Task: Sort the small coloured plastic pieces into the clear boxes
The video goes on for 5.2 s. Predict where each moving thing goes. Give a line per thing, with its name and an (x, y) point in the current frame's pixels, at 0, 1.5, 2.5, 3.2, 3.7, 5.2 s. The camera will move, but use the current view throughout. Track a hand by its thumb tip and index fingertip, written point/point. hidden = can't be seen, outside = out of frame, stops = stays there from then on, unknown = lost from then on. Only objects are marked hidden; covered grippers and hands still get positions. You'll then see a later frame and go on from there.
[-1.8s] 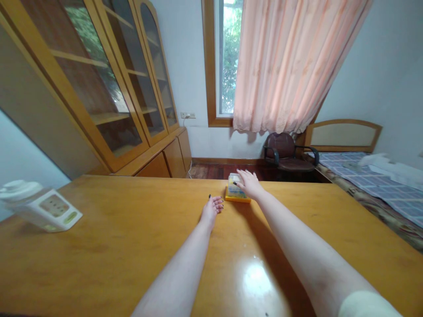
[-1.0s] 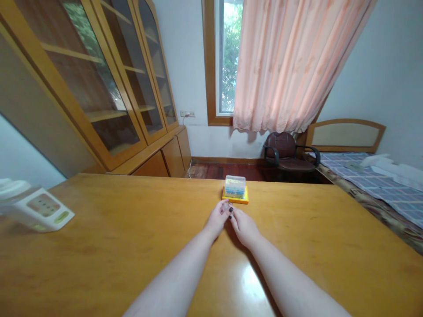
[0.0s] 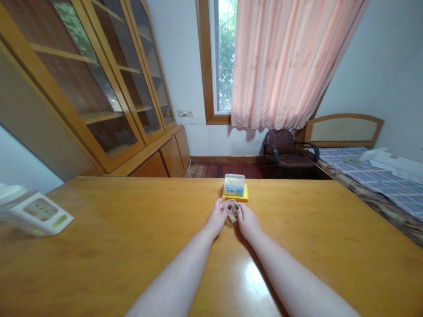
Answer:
small clear plastic box: (232, 211) (227, 202) (199, 194) (191, 194) stops
clear rectangular plastic box: (235, 179) (235, 179) (235, 179) (235, 179) (233, 184) (227, 199)
left hand: (230, 206)/(227, 200) (227, 203)/(223, 194) (198, 199)/(196, 191) (213, 203)/(215, 196) (218, 203)/(218, 193) (226, 206)/(219, 189)
right hand: (237, 208)/(232, 205) (235, 211)/(231, 201) (236, 207)/(233, 202) (237, 198)/(242, 186) (233, 194)/(235, 180) (237, 204)/(231, 200)

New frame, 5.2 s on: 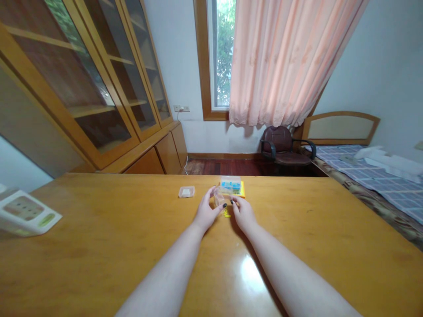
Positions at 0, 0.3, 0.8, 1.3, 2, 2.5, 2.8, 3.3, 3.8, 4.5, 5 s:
small clear plastic box: (186, 192) (186, 192) (186, 192) (186, 192) (186, 192) (186, 192) (186, 192) (185, 191) (176, 191) stops
clear rectangular plastic box: (223, 196) (222, 201) (223, 199) (224, 204) (222, 198) (222, 201) (221, 201) (226, 199) (224, 200) (209, 195) (197, 190)
left hand: (222, 204)/(215, 187) (224, 209)/(220, 188) (224, 207)/(218, 188) (225, 212)/(227, 193) (223, 206)/(215, 186) (224, 206)/(217, 186) (224, 207)/(222, 196) (209, 196)/(203, 186) (208, 197)/(203, 186) (204, 198)/(205, 192) (210, 203)/(208, 194)
right hand: (233, 202)/(228, 198) (234, 203)/(229, 200) (231, 206)/(227, 198) (236, 202)/(229, 196) (229, 211)/(224, 197) (227, 209)/(225, 198) (227, 210)/(223, 200) (229, 206)/(228, 197) stops

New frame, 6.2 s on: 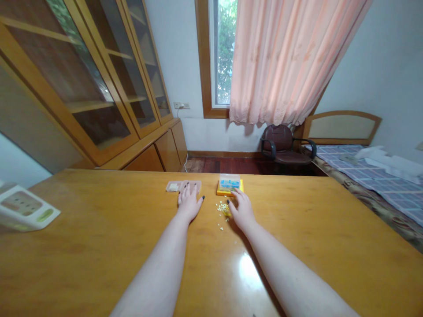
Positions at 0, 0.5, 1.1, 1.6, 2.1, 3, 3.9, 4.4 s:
clear rectangular plastic box: (229, 182) (229, 181) (228, 182) (227, 186) (225, 192) (222, 201) stops
left hand: (202, 198)/(196, 186) (223, 204)/(217, 185) (220, 198)/(216, 184) (218, 194)/(214, 184) (223, 203)/(214, 184) (223, 200)/(219, 196) stops
right hand: (230, 202)/(231, 192) (235, 195)/(245, 181) (235, 194)/(241, 181) (236, 194)/(240, 184) (229, 200)/(231, 187) (227, 205)/(221, 195) stops

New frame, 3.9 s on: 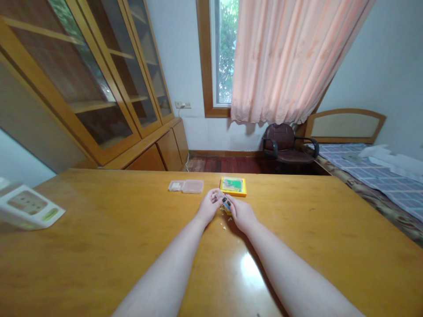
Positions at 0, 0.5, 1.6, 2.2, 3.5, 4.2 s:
clear rectangular plastic box: (224, 201) (224, 201) (226, 195) (226, 198) (223, 195) (209, 190)
left hand: (225, 200)/(220, 192) (227, 201)/(223, 192) (224, 202)/(220, 185) (227, 208)/(226, 188) (224, 198)/(220, 189) (211, 193)/(206, 186)
right hand: (230, 204)/(225, 195) (231, 204)/(226, 197) (235, 199)/(230, 194) (238, 198)/(232, 195) (230, 204)/(228, 194) (237, 198)/(248, 188)

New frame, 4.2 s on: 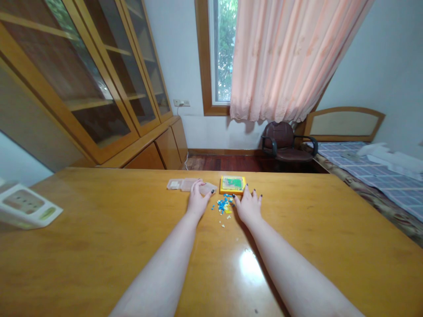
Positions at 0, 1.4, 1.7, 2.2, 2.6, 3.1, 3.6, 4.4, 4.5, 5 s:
clear rectangular plastic box: (232, 183) (238, 183) (238, 184) (238, 185) (238, 187) (225, 190) (224, 196) (224, 198) (224, 198) (222, 202)
left hand: (210, 191)/(205, 185) (214, 198)/(210, 187) (213, 197)/(211, 186) (215, 197)/(211, 185) (216, 197)/(215, 186) (226, 205)/(219, 185) (226, 201)/(223, 188) (229, 203)/(223, 196) (230, 202)/(223, 196) (224, 197)/(222, 194)
right hand: (235, 196)/(246, 186) (238, 194)/(250, 183) (237, 195)/(241, 184) (238, 195)/(242, 184) (242, 196)/(240, 185) (227, 202)/(227, 191) (229, 204)/(224, 191) (231, 203)/(227, 197) (231, 203)/(227, 198) (227, 204)/(224, 198)

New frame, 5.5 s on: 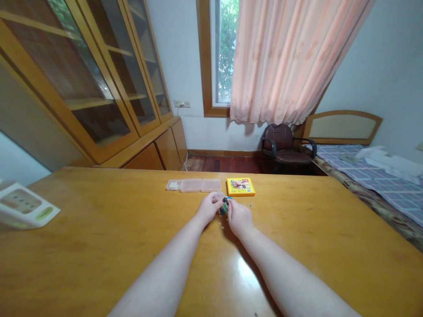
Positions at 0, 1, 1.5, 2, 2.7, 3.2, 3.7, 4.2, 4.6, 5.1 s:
clear rectangular plastic box: (223, 203) (222, 197) (222, 198) (217, 192) (221, 196) (224, 197) (225, 197) (225, 195) (225, 196) (222, 193)
left hand: (226, 200)/(223, 196) (225, 206)/(221, 188) (226, 206)/(220, 186) (221, 201)/(210, 185) (221, 198)/(218, 187) (216, 194)/(218, 187) (217, 196)/(217, 193) (216, 194)/(217, 190) (216, 193)/(217, 192) (213, 191)/(213, 189)
right hand: (228, 204)/(226, 203) (238, 197)/(233, 193) (236, 196)/(231, 192) (224, 207)/(225, 191) (227, 204)/(224, 194) (228, 204)/(226, 192) (229, 202)/(227, 196) (229, 201)/(229, 191) (229, 201)/(227, 194) (230, 200)/(232, 189)

